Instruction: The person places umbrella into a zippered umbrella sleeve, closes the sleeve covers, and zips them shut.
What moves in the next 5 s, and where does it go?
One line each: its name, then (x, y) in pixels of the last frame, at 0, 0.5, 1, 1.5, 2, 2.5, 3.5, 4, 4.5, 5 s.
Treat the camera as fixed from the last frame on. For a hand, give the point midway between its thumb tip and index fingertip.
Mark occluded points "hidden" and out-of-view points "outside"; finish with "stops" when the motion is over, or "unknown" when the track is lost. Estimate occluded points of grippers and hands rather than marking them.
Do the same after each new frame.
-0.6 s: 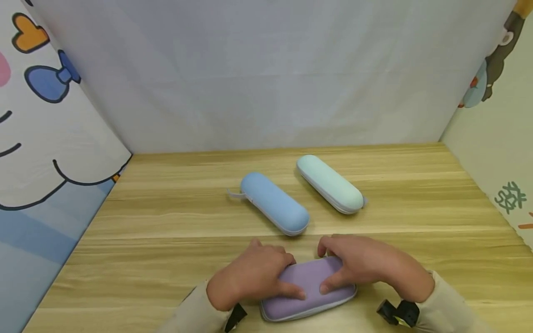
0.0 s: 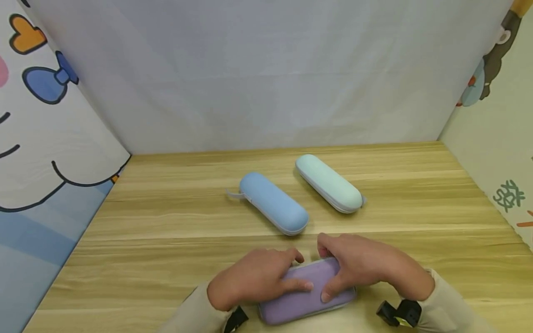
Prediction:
purple zippered umbrella case: (306, 291) (301, 297) (296, 281) (292, 251) (293, 271) (307, 299) (304, 289) (297, 274) (279, 233) (270, 214)
left hand: (300, 273) (298, 280) (288, 266) (282, 236) (290, 237) (297, 249) (291, 245) (278, 226) (252, 200) (240, 191)
right hand: (316, 271) (317, 264) (330, 249) (333, 232) (322, 217) (305, 234) (306, 224) (310, 222) (314, 223) (317, 218)

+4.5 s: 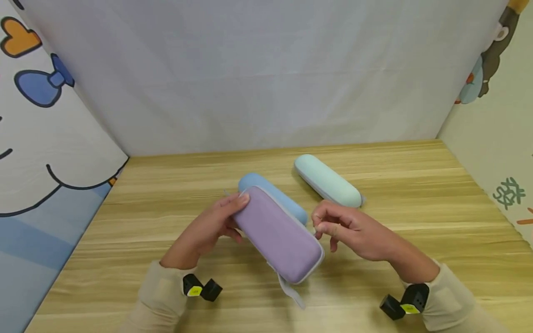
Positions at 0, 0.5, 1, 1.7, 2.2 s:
purple zippered umbrella case: (277, 234) (269, 215) (266, 205) (268, 199) (261, 198)
left hand: (250, 201) (238, 193) (235, 186) (237, 187) (230, 184)
right hand: (313, 223) (316, 219) (308, 224) (291, 234) (288, 234)

